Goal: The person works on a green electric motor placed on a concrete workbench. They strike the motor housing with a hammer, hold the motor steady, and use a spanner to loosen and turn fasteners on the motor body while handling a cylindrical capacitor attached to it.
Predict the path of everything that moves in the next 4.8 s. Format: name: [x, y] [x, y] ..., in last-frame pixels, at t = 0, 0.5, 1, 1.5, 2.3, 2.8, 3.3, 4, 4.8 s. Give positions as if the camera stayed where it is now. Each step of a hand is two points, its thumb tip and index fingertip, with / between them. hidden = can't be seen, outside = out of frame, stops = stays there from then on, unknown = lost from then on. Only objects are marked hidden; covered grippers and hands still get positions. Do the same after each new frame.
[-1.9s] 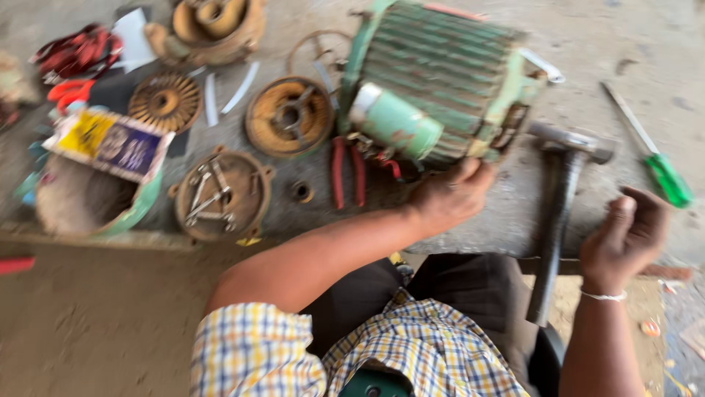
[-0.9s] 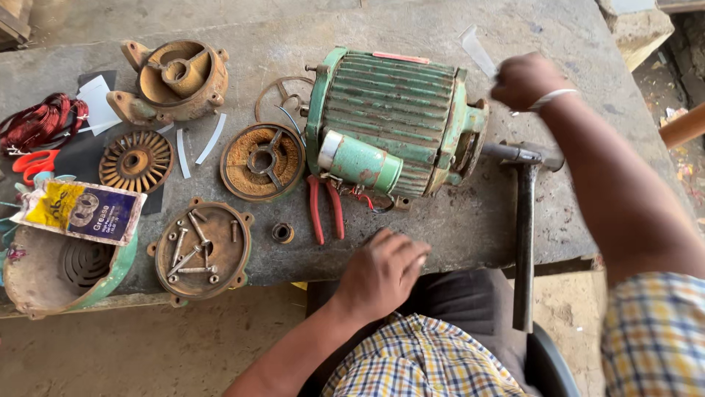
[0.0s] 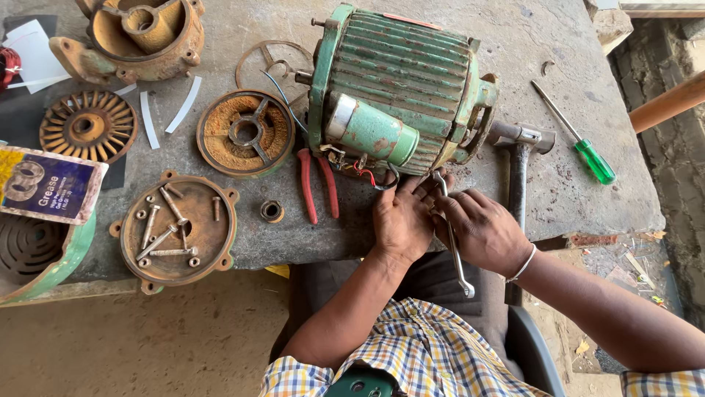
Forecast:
green electric motor: [399, 90] [400, 90] [398, 93] [384, 90] [371, 90] [374, 88] [378, 92] [387, 99] [379, 99]
silver ring spanner: [453, 236] [438, 234] [524, 171] [642, 265] [504, 298] [565, 281] [553, 278] [527, 271] [555, 292]
steel hammer with dark handle: [518, 198] [518, 198] [518, 198] [518, 198] [518, 198] [541, 191] stops
left hand: [389, 175]/[434, 170] [387, 172]/[436, 172] [448, 211]/[457, 206] [437, 186]/[434, 166] [422, 189]/[421, 176] [427, 187]/[429, 166] [430, 187]/[429, 172] unknown
right hand: [436, 227]/[437, 197] [439, 230]/[433, 199] [503, 171]/[497, 176] [600, 250]/[572, 241] [473, 287]/[474, 278] [520, 268]/[523, 261] [512, 264]/[509, 251] [492, 264]/[485, 254] [510, 276]/[506, 267]

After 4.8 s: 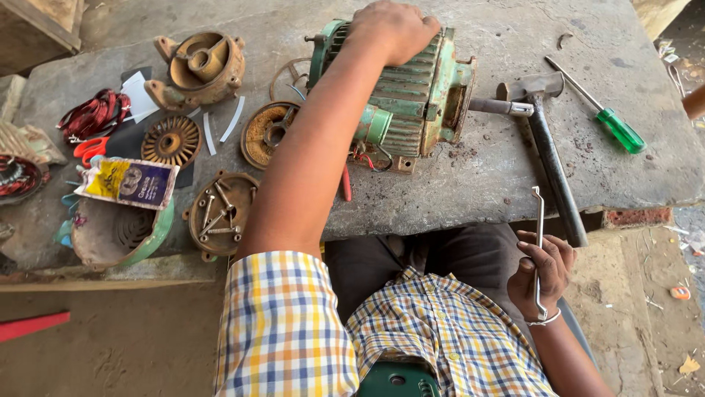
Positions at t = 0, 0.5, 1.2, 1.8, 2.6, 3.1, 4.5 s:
green electric motor: [394, 94] [398, 105] [435, 121] [432, 129] [422, 149] [433, 149] [442, 147]
silver ring spanner: [540, 251] [548, 247] [601, 278] [602, 347] [533, 292] [506, 278] [517, 276]
left hand: [432, 18]/[414, 22] [439, 32]/[428, 35] [408, 14]/[405, 9] [385, 42]/[413, 47] [364, 78]/[384, 64] unknown
right hand: [526, 252]/[525, 244] [533, 253]/[530, 245] [574, 266]/[586, 263] [577, 348]/[586, 345] [526, 319]/[516, 277] [522, 287]/[507, 279] [492, 234]/[490, 221]

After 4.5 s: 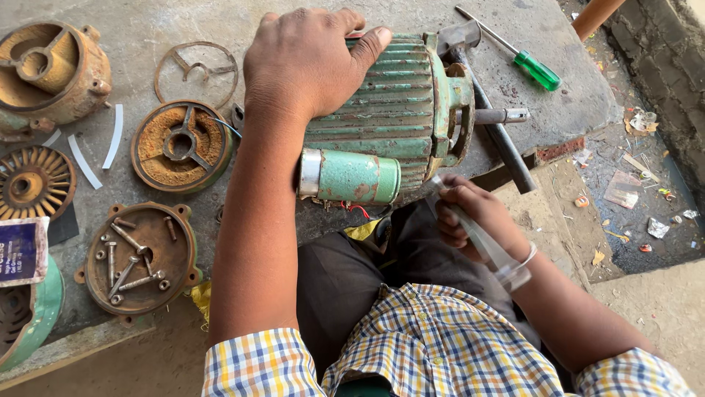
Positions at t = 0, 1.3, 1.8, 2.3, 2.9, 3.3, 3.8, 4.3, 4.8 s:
silver ring spanner: [476, 232] [428, 218] [472, 232] [433, 212] [434, 218] [467, 228] [434, 217] [436, 225] [431, 227]
left hand: [388, 36]/[352, 17] [385, 32]/[352, 15] [383, 33]/[353, 20] [385, 33]/[353, 19] [386, 35]/[352, 17] [385, 33]/[353, 20] [384, 33]/[353, 20] [385, 34]/[354, 17] [374, 42]/[348, 31]
right hand: [443, 197]/[438, 185] [426, 203]/[437, 178] [451, 195]/[448, 175] [423, 199]/[432, 176] [427, 203]/[434, 179] [441, 198]/[434, 182] [427, 204]/[431, 177] [430, 208]/[432, 178] [426, 209]/[425, 181]

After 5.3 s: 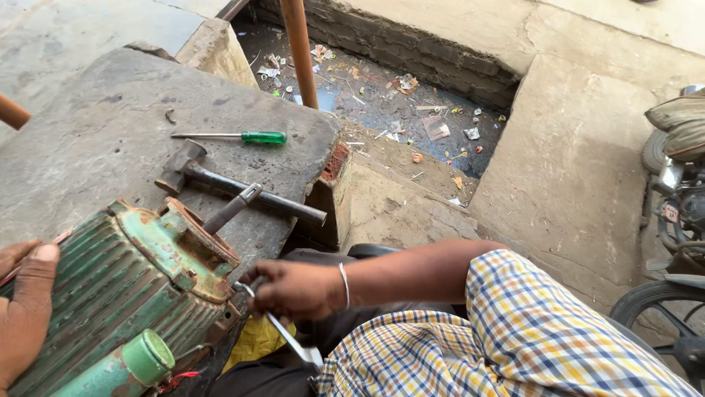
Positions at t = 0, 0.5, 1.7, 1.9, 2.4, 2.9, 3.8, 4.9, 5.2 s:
green electric motor: [116, 300] [121, 310] [125, 289] stops
silver ring spanner: [278, 324] [259, 293] [284, 298] [309, 286] [284, 283] [291, 307] [280, 286] [282, 292] [275, 292]
left hand: [44, 261]/[39, 260] [50, 246]/[31, 241] [58, 234]/[22, 237] [58, 233]/[27, 237] stops
right hand: [253, 304]/[241, 286] [269, 303]/[244, 281] [272, 294]/[253, 273] [275, 277]/[258, 269] [278, 287]/[261, 265] [269, 292]/[254, 269] [273, 287]/[256, 255] [270, 289]/[252, 256] [262, 293]/[246, 261]

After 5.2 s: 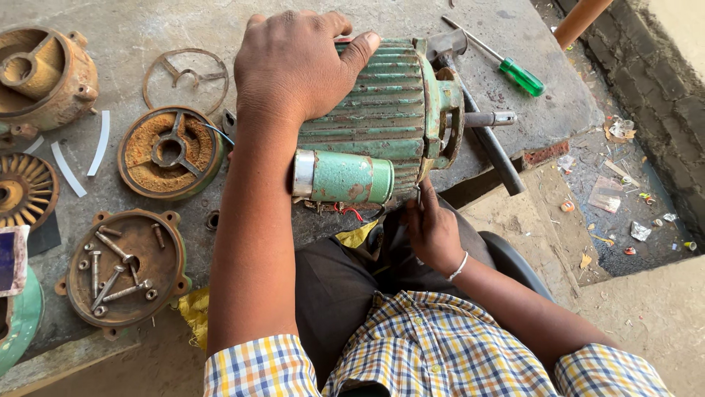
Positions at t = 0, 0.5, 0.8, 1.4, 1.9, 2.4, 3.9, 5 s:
silver ring spanner: [421, 214] [431, 232] [432, 210] [421, 214] [425, 241] [429, 227] [435, 246] [424, 230]
right hand: [410, 205]/[422, 171] [422, 214]/[428, 176] [421, 204]/[432, 171] [413, 205]/[424, 168] [413, 200]/[412, 181] [420, 202]/[410, 213] [416, 229]/[420, 216] [403, 235]/[404, 200]

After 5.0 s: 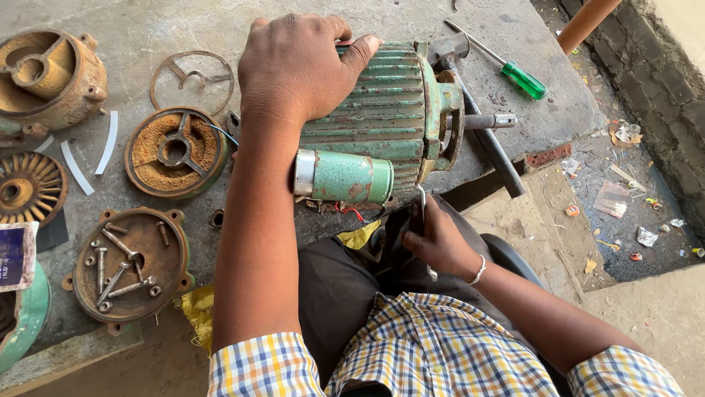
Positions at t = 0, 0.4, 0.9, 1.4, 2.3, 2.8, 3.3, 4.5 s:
silver ring spanner: [425, 232] [444, 246] [425, 232] [427, 240] [425, 228] [446, 242] [427, 233] [431, 241]
right hand: [405, 237]/[405, 202] [427, 226]/[426, 216] [404, 237]/[403, 204] [412, 235]/[408, 215] [405, 233]/[405, 207] [422, 223]/[418, 217] [405, 235]/[413, 220] [413, 238]/[419, 220]

